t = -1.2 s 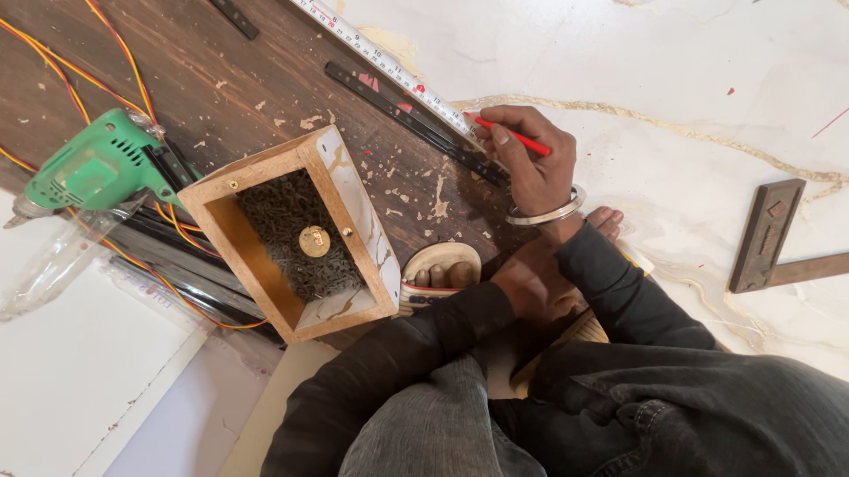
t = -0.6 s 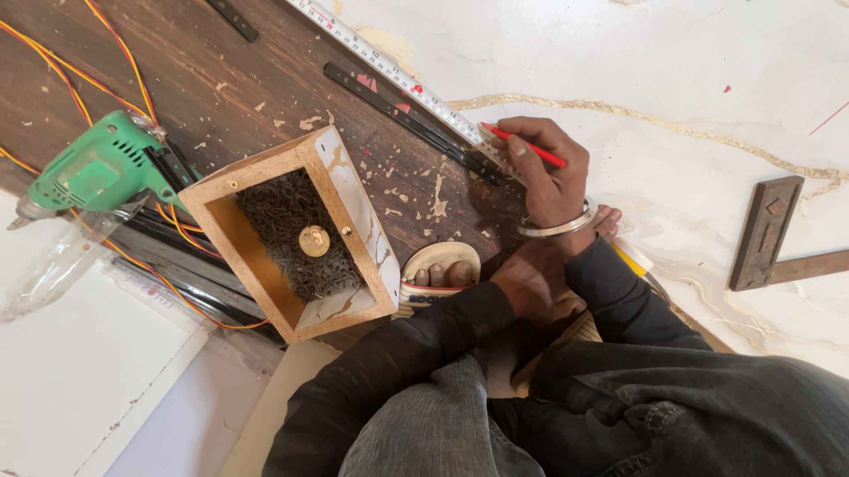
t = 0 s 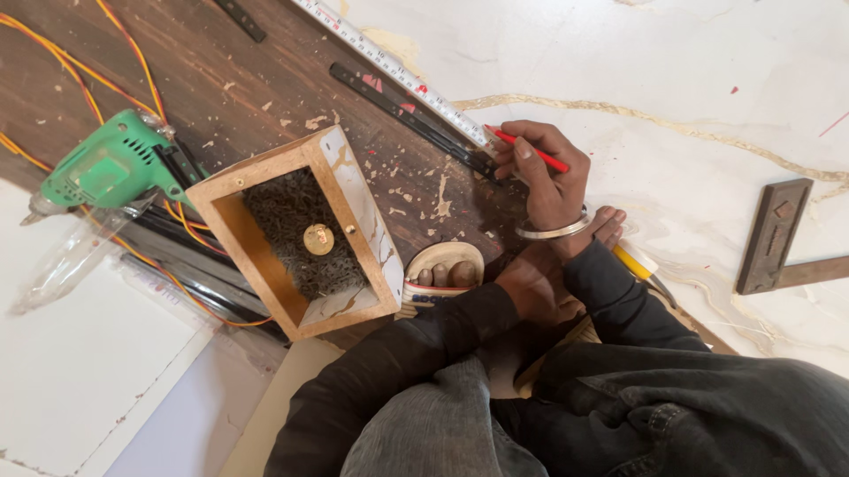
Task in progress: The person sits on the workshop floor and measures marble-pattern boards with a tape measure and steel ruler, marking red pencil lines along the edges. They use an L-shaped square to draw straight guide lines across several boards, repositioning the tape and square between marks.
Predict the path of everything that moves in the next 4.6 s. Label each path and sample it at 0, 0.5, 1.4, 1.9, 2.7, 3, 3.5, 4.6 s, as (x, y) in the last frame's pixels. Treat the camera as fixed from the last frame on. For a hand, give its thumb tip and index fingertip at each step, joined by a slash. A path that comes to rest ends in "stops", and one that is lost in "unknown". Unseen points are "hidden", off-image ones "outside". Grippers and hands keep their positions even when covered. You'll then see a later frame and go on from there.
red pencil: (529, 148) (533, 147) (536, 154) (536, 153) (547, 151) (631, 171) (665, 215) (734, 178)
left hand: (586, 297)/(615, 230) (587, 300)/(614, 230) (579, 304)/(595, 260) (583, 301)/(612, 229) (579, 303)/(589, 266) (577, 297)/(601, 239) (570, 286)/(615, 215) (573, 263)/(623, 207)
right hand: (522, 142)/(508, 127) (529, 139)/(511, 129) (522, 144)/(513, 134) (524, 143)/(513, 132) (538, 140)/(523, 132) (634, 162)/(614, 148) (664, 204)/(648, 188) (710, 166)/(717, 131)

